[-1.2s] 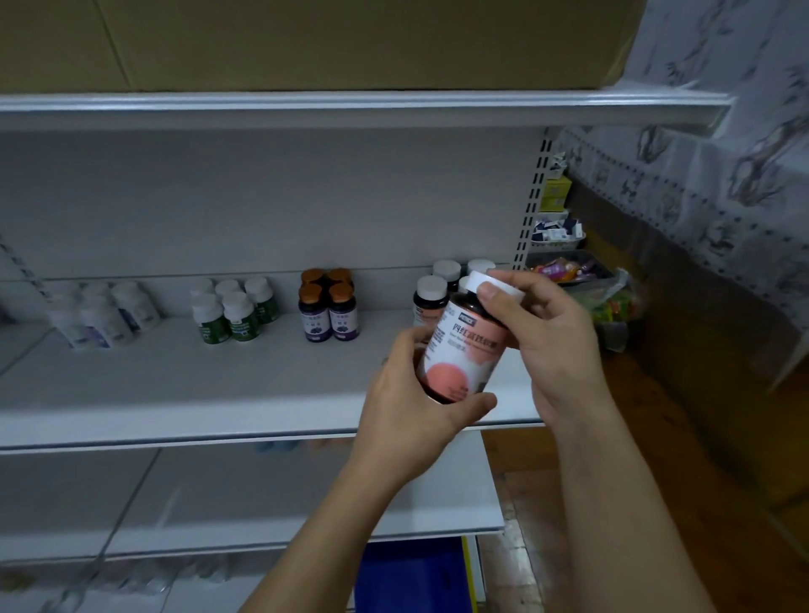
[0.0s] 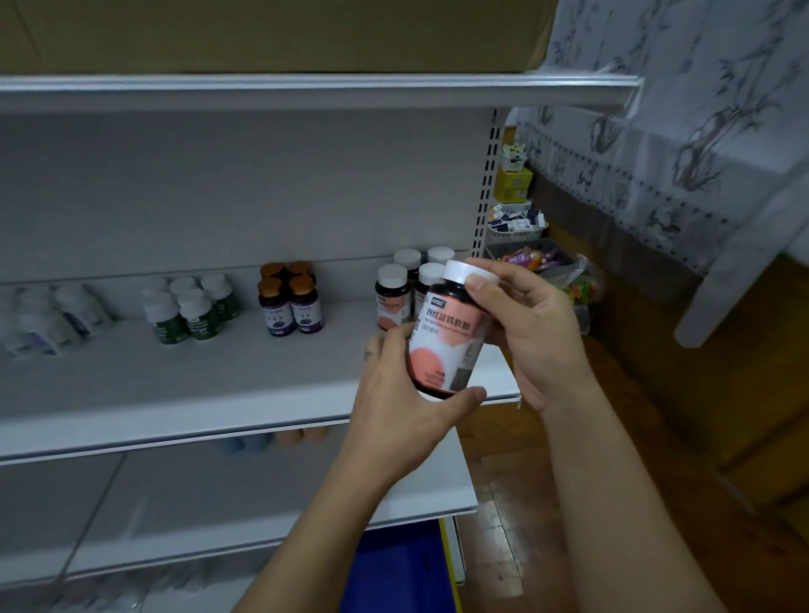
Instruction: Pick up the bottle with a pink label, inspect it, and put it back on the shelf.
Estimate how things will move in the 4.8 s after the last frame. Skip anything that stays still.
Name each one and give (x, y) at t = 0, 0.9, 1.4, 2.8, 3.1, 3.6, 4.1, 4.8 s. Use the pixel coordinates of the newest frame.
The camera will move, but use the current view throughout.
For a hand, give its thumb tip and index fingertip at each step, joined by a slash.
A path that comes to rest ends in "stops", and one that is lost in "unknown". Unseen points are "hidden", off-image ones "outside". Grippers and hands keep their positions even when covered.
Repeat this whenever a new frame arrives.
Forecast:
dark bottle with pink label and white cap: (450, 331) (468, 324) (480, 313) (466, 342) (467, 348) (470, 359) (444, 367) (430, 372)
left hand: (485, 390)/(431, 323) (501, 388)/(453, 309) (500, 359)/(464, 288) (460, 358)/(447, 334) (440, 351)/(454, 349) (502, 407)/(459, 352) (463, 429)/(433, 345) (459, 411)/(423, 363)
right hand: (468, 281)/(465, 263) (484, 279)/(476, 263) (520, 264)/(499, 253) (502, 295)/(477, 290) (492, 300)/(468, 293) (463, 300)/(478, 296) (457, 404)/(440, 328) (444, 345)/(437, 315)

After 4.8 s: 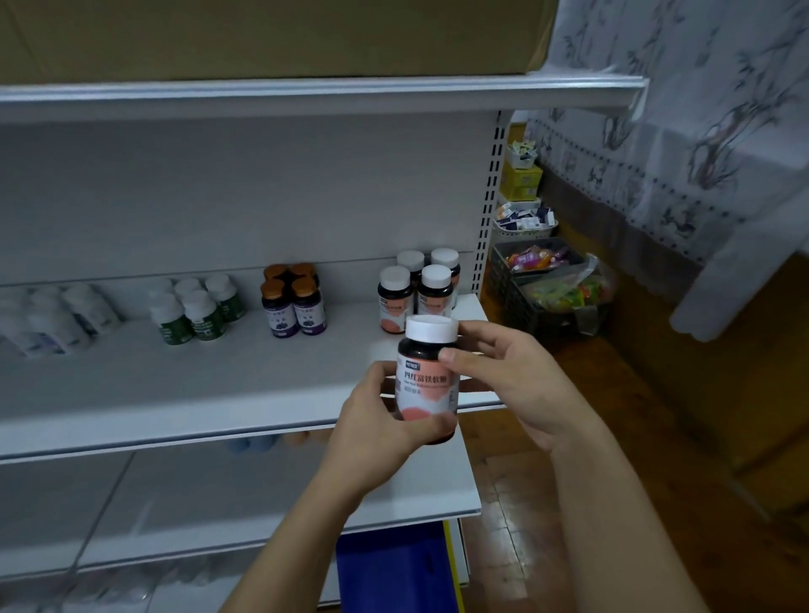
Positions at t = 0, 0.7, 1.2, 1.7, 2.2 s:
dark bottle with pink label and white cap: (427, 379) (383, 346) (351, 314) (344, 268) (363, 282)
left hand: (456, 420)/(421, 370) (403, 385)/(373, 338) (362, 350)/(338, 315) (298, 311)/(288, 291) (273, 309)/(265, 289)
right hand: (442, 353)/(435, 321) (373, 339)/(393, 293) (337, 292)/(360, 272) (334, 247)/(352, 228) (363, 264)/(376, 250)

